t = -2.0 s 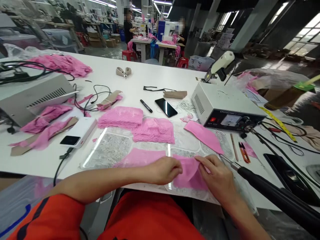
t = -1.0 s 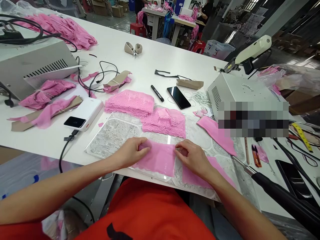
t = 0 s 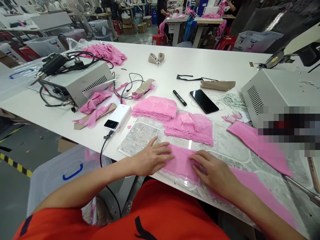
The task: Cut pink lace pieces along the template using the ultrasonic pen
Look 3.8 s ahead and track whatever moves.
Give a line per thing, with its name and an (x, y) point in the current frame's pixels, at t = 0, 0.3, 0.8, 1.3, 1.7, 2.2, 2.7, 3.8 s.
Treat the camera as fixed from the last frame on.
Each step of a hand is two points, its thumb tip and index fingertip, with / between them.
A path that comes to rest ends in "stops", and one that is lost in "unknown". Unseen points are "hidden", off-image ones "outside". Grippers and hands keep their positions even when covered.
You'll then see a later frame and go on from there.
pink lace piece: (178, 162) (171, 161) (180, 159) stops
left hand: (165, 163)/(174, 160) (148, 162)/(149, 167) (165, 174)/(174, 166) (201, 169)/(220, 175) (245, 196)/(262, 194) (246, 197)/(264, 194) (254, 196)/(270, 203) (255, 194)/(277, 204)
right hand: (195, 163)/(189, 160) (196, 163)/(189, 159) (213, 174)/(206, 163) (319, 238)/(306, 226) outside/(311, 222) (311, 229)/(305, 216) outside unknown

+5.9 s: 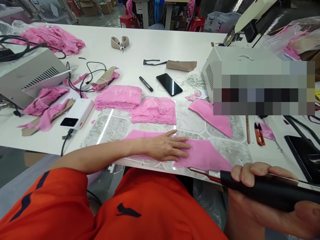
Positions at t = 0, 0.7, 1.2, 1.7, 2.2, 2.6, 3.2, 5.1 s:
black ultrasonic pen: (278, 192) (259, 191) (253, 192) (237, 187) (233, 184) (237, 185) (233, 182) hidden
left hand: (178, 160)/(188, 158) (178, 161)/(187, 158) (178, 160)/(187, 158) (150, 160)/(160, 158) (151, 167)/(163, 162) (151, 168)/(162, 161) (151, 170)/(163, 162) (125, 144)/(133, 142)
right hand: (304, 200)/(267, 171) (252, 190)/(237, 170) (243, 192)/(234, 177) (223, 183)/(216, 168) (223, 182)/(214, 165) (221, 182)/(213, 164) (217, 178)/(211, 163) unknown

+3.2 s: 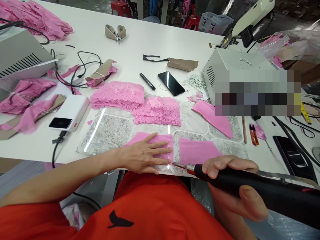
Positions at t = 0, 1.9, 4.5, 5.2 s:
black ultrasonic pen: (260, 189) hidden (172, 162) (130, 158)
left hand: (159, 174)/(171, 165) (130, 147)/(138, 145) (110, 152)/(126, 154) (113, 152)/(126, 153)

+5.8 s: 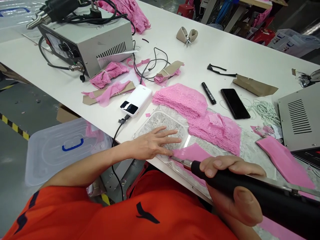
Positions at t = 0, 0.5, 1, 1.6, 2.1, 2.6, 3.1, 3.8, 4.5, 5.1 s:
black ultrasonic pen: (253, 191) outside outside outside outside outside outside (303, 182) (319, 197) (300, 185)
left hand: (160, 148)/(172, 155) (186, 158)/(193, 158) (185, 155)/(199, 156) (185, 155)/(199, 156) (185, 156)/(201, 156) (185, 160)/(195, 156) (185, 161)/(194, 156) (186, 163)/(193, 156) (165, 161)/(174, 158) (164, 162)/(174, 159)
right hand: (241, 189)/(237, 174) outside outside outside outside outside (292, 172)/(294, 160) (269, 160)/(272, 155) (289, 177)/(289, 165) (272, 166)/(272, 156)

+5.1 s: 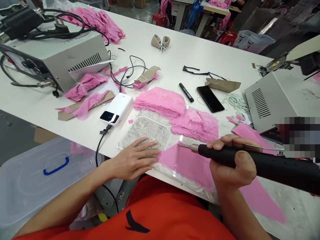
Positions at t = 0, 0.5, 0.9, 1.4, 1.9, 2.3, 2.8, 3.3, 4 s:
black ultrasonic pen: (258, 165) (252, 165) (248, 164) (243, 168) (233, 168) (254, 169) outside (299, 180) outside
left hand: (151, 166)/(160, 162) (152, 168)/(161, 159) (152, 169)/(161, 159) (152, 170)/(160, 159) (151, 169)/(160, 157) (149, 164)/(161, 156) (188, 170)/(195, 165) (182, 160)/(187, 151) (180, 160)/(185, 151)
right hand: (237, 153)/(236, 144) (231, 154)/(229, 146) (228, 152)/(227, 147) (219, 154)/(217, 149) (212, 158)/(211, 150) (232, 159)/(232, 150) (312, 188)/(311, 177) (267, 162)/(271, 156) (278, 166)/(280, 159)

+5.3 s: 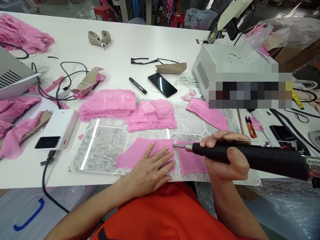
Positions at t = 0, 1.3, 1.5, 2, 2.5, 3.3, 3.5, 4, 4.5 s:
black ultrasonic pen: (247, 157) (262, 171) (259, 171) (285, 164) (268, 154) (259, 150) (259, 150) (275, 161) (275, 160)
left hand: (170, 175)/(175, 164) (169, 185)/(173, 178) (169, 187)/(173, 178) (176, 170)/(181, 166) (187, 165)/(188, 157) (185, 165)/(186, 154) (186, 165)/(186, 154) (186, 179)/(188, 172) (187, 181)/(189, 174)
right hand: (229, 149)/(226, 141) (240, 167)/(236, 155) (238, 166)/(234, 155) (258, 155)/(255, 146) (242, 145)/(245, 138) (236, 142)/(237, 137) (236, 142)/(238, 137) (253, 155)/(247, 146) (250, 155)/(249, 147)

